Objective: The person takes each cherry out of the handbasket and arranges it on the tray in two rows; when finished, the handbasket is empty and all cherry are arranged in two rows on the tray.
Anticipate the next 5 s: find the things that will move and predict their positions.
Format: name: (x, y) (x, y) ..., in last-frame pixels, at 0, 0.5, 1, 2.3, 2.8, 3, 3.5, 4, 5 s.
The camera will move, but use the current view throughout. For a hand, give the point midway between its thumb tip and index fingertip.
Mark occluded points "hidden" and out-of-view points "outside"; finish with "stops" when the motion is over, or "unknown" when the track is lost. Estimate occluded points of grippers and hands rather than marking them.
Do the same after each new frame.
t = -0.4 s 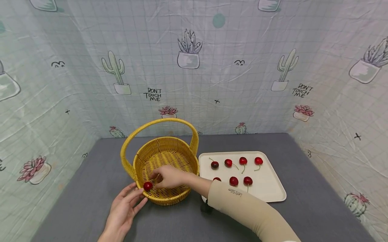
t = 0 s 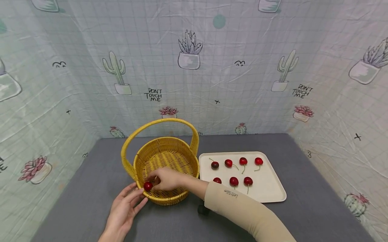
red cherry: (148, 186) (151, 190) (158, 178) (179, 165) (193, 164) (200, 162) (217, 160) (233, 162) (262, 172)
right hand: (147, 187) (148, 193) (154, 181) (176, 168) (189, 166) (197, 164) (213, 161) (230, 164) (259, 173)

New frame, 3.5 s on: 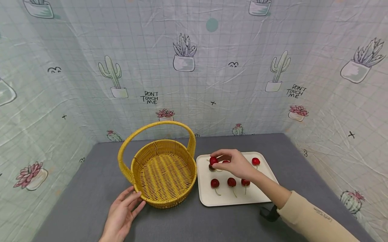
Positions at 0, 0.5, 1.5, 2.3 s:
red cherry: (213, 161) (230, 162) (259, 172) (262, 178)
right hand: (210, 162) (227, 164) (256, 173) (259, 180)

